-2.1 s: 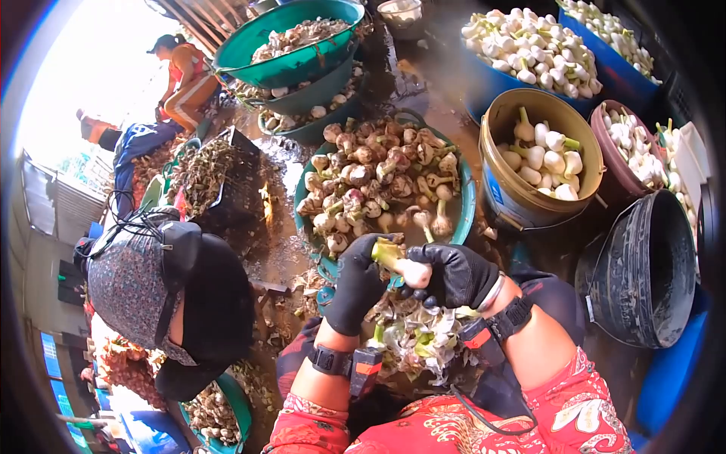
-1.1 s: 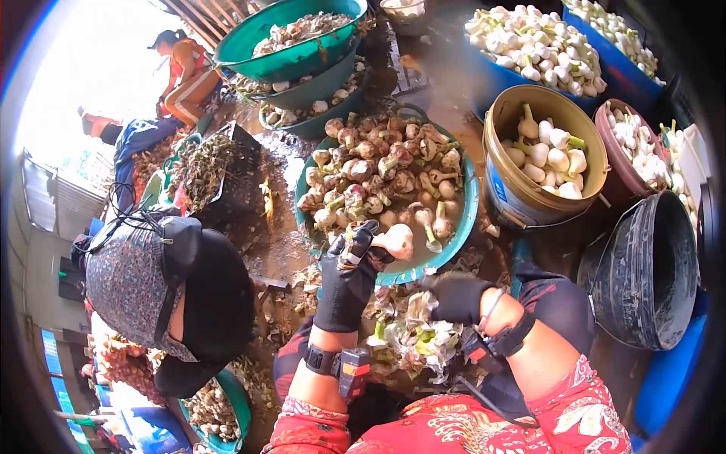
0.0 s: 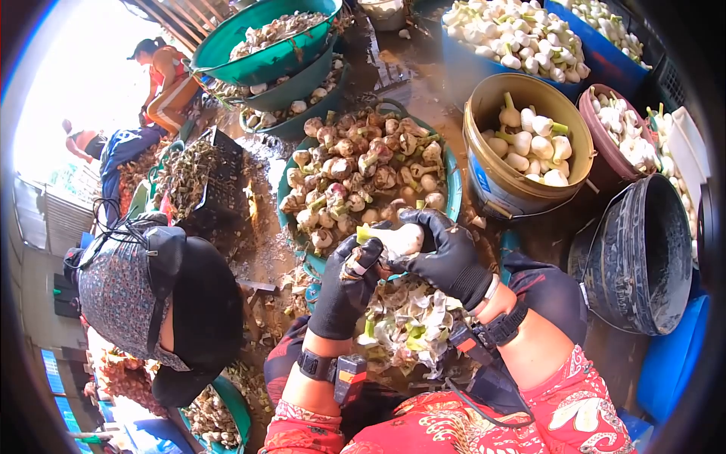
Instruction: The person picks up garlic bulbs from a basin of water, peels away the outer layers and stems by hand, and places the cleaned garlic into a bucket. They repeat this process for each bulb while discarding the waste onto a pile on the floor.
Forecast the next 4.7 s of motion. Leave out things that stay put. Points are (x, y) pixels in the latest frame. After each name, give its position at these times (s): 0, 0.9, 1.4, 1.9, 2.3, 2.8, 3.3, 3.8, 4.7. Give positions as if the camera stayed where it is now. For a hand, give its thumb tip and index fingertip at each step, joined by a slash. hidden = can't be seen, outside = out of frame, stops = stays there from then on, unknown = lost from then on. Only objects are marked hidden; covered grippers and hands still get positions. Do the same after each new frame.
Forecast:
small garlic bulb with slender green stem: (404, 239) (410, 251) (363, 233) (394, 241) (619, 180) hidden hidden hidden hidden
pinkish garlic bulb with thin stem: hidden hidden hidden hidden hidden hidden hidden (416, 239) (382, 247)
left hand: (381, 255)/(386, 239) (382, 259)/(389, 252) (341, 240)/(355, 229) (376, 247)/(388, 240) (383, 240)/(391, 224) (385, 260)/(383, 249) (401, 251)/(397, 247) (390, 257)/(391, 242) (368, 258)/(372, 248)
right hand: (400, 255)/(403, 221) (418, 238)/(406, 250) (427, 311)/(421, 292) (450, 259)/(441, 218) (631, 222)/(606, 179) (523, 198)/(509, 184) (487, 200)/(479, 189) (407, 248)/(408, 222) (395, 237)/(387, 219)

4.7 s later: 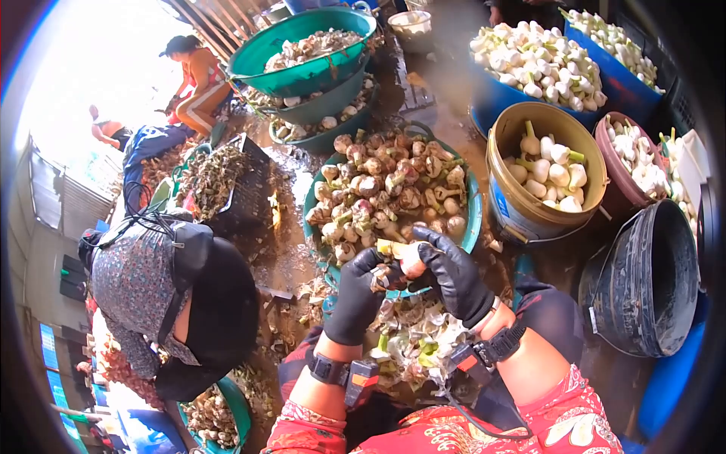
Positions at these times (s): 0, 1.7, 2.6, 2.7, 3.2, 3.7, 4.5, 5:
pinkish garlic bulb with thin stem: (410, 259) (423, 269) (424, 254) (419, 252) (416, 242) (429, 245) (425, 238) (418, 237)
left hand: (396, 267)/(399, 259) (392, 268)/(402, 270) (401, 254)/(407, 245) (399, 250)/(405, 242) (394, 243)/(402, 238) (429, 272)/(423, 258) (426, 270)/(420, 256) (406, 265)/(399, 251)
right hand: (423, 249)/(415, 234) (442, 253)/(432, 249) (435, 264)/(428, 243) (439, 259)/(432, 241) (434, 255)/(436, 249) (450, 244)/(454, 246) (442, 248)/(445, 241) (453, 239)/(451, 236)

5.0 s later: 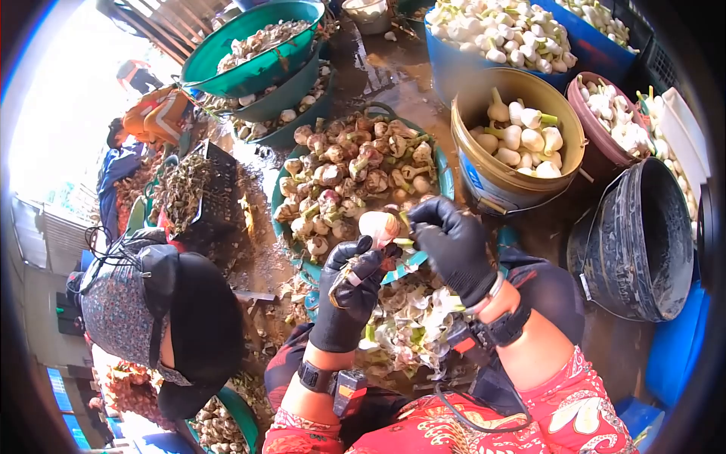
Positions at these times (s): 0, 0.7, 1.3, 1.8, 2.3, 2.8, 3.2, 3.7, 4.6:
pinkish garlic bulb with thin stem: (379, 227) (384, 228) (513, 117) hidden hidden hidden hidden hidden hidden
garlic bulb with long thick green stem: hidden hidden hidden hidden (400, 249) (388, 242) (404, 269) (408, 258) (342, 238)
left hand: (369, 260)/(361, 245) (369, 258)/(369, 242) (380, 269)/(379, 260) (402, 247)/(410, 234) (370, 257)/(375, 242) (360, 246)/(364, 239) (370, 261)/(376, 256) (368, 267)/(367, 240) (314, 241)/(327, 234)
right hand: (418, 225)/(416, 221) (435, 214)/(440, 217) (515, 158)/(497, 149) (508, 168)/(489, 167) (395, 269)/(398, 220) (379, 274)/(385, 209) (399, 250)/(385, 253) (408, 248)/(391, 253) (417, 315)/(405, 300)

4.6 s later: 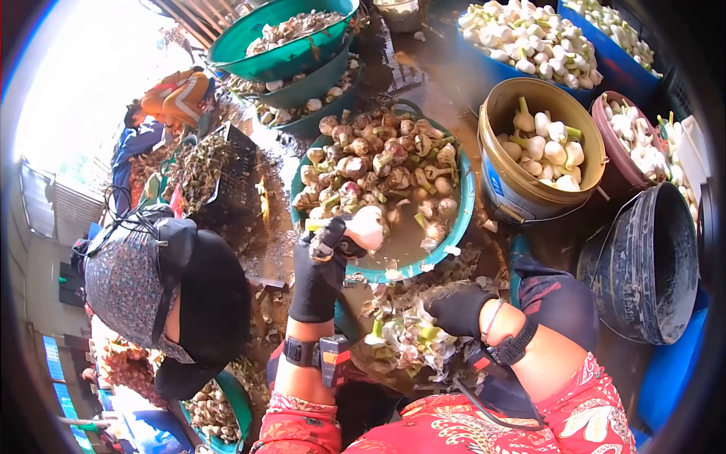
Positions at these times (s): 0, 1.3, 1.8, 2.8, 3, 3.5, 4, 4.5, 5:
garlic bulb with long thick green stem: (364, 229) (406, 246) (440, 224) (551, 168) stops
large round garlic bulb with green stem: (434, 233) hidden hidden (435, 213) (433, 234) (415, 237) (424, 234) (438, 240) (444, 248)
left hand: (339, 228)/(352, 222) (382, 234)/(394, 230) (403, 229)/(414, 217) (420, 211)/(420, 209) (401, 236)/(407, 228) (389, 240)/(393, 232) (401, 246)/(404, 234) (408, 242)/(411, 236) (413, 243)/(416, 239)
right hand: (431, 313)/(420, 297) (419, 273)/(420, 225) (467, 220)/(455, 199) (470, 214)/(476, 188) (429, 261)/(434, 204) (413, 261)/(415, 209) (427, 253)/(426, 205) (460, 220)/(440, 218) (443, 264)/(439, 233)

